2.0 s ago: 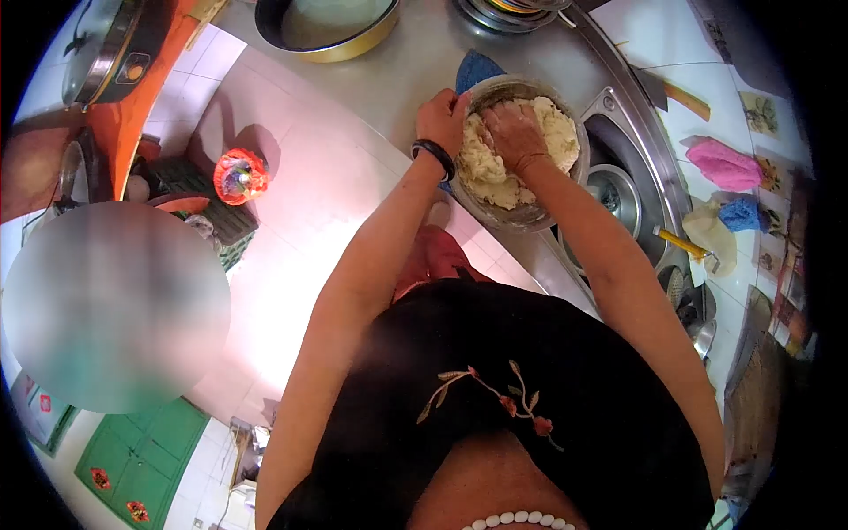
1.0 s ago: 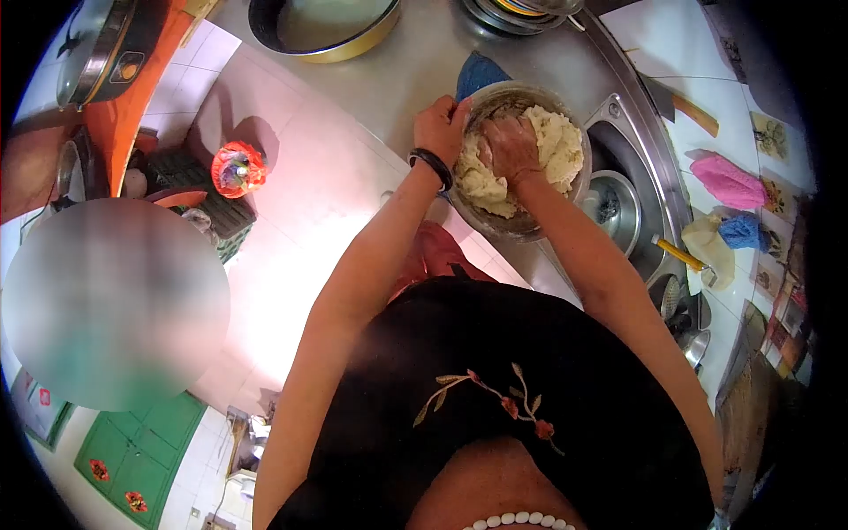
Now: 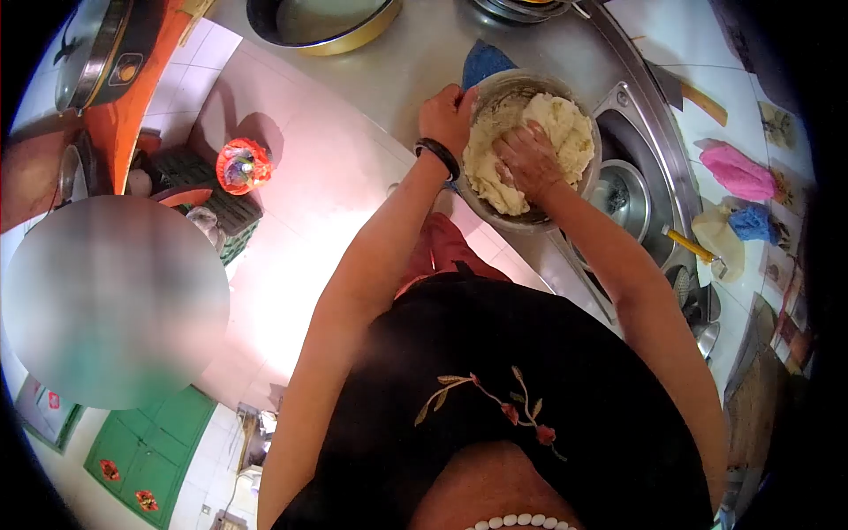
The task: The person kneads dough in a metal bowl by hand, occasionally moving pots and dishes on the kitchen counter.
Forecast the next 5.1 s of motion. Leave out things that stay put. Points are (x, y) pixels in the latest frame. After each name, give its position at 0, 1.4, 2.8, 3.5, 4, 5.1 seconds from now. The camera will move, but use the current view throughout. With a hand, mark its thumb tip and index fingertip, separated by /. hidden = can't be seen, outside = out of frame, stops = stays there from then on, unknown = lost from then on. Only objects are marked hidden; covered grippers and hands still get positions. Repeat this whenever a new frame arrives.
right hand: (499, 165)/(498, 146) (480, 183)/(474, 169) (499, 104)/(498, 100) (475, 168)/(471, 156) (475, 150)/(474, 143) (476, 154)/(480, 152)

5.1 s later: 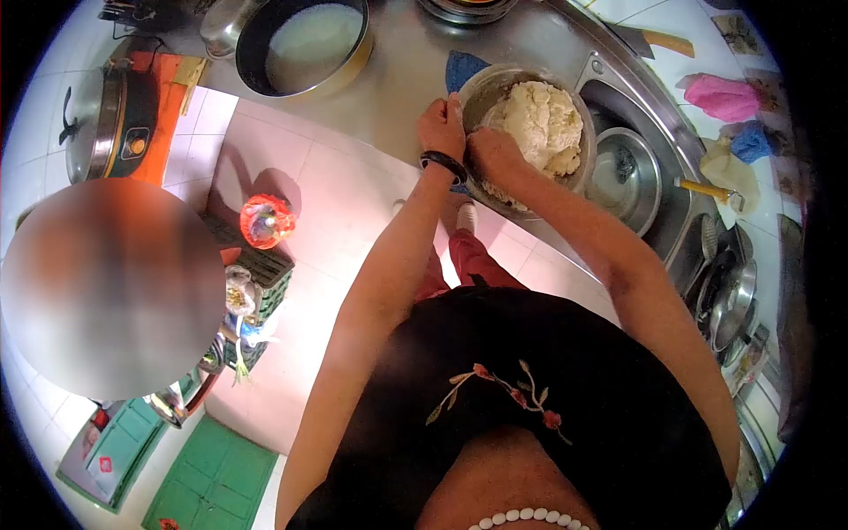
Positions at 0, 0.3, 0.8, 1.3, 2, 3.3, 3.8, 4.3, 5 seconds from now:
lump of dough: (533, 134) (530, 141) (530, 136) (530, 138) (527, 142) (523, 143) (526, 142) (524, 137) (515, 152)
left hand: (453, 95)/(449, 117) (455, 96)/(449, 118) (454, 97)/(448, 118) (457, 100)/(452, 121) (454, 96)/(451, 116) (473, 98)/(455, 113) (467, 98)/(455, 114) (469, 100)/(455, 114) (474, 91)/(458, 99)
right hand: (476, 155)/(479, 153) (485, 127)/(486, 125) (478, 163)/(480, 161) (485, 154)/(483, 148) (541, 171)/(538, 161) (517, 111)/(538, 99) (509, 166)/(514, 148) (502, 144)/(508, 138) (533, 103)/(529, 96)

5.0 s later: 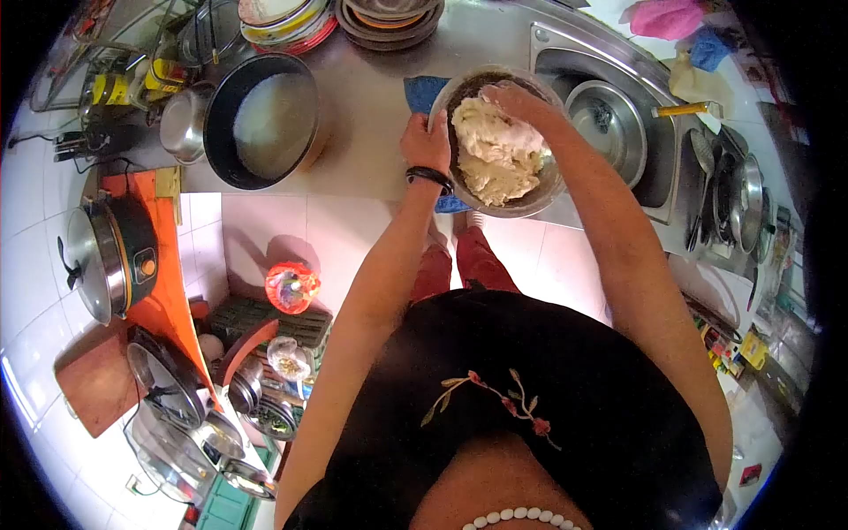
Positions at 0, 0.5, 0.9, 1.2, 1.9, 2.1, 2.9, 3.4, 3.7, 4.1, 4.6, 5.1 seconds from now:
lump of dough: (498, 150) (502, 147) (500, 141) (497, 153) (502, 150) (499, 138) (508, 150) (499, 136) (501, 146) (507, 144) (499, 130) (510, 147)
right hand: (496, 97)/(491, 92) (491, 147)/(500, 124) (475, 105)/(480, 97) (499, 119)/(494, 106) (488, 161)/(483, 135) (472, 132)/(468, 110) (484, 159)/(487, 139) (461, 125)/(461, 108) (476, 129)/(471, 120) (488, 172)/(485, 142) (457, 135)/(454, 116) (491, 162)/(493, 146)

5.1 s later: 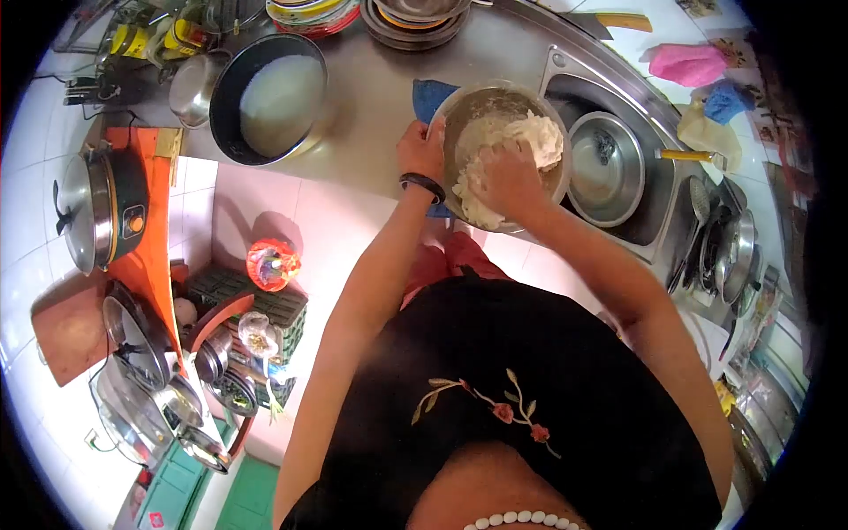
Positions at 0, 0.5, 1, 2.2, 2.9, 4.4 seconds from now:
left hand: (442, 119)/(431, 139) (441, 119)/(430, 137) (440, 120)/(428, 137) (428, 201)/(442, 198) (436, 205)/(445, 199) (424, 159)/(417, 158)
right hand: (483, 175)/(488, 160) (472, 166)/(465, 145) (464, 147)/(471, 148) (460, 156)/(455, 145) (483, 209)/(469, 202) (546, 177)/(548, 163)

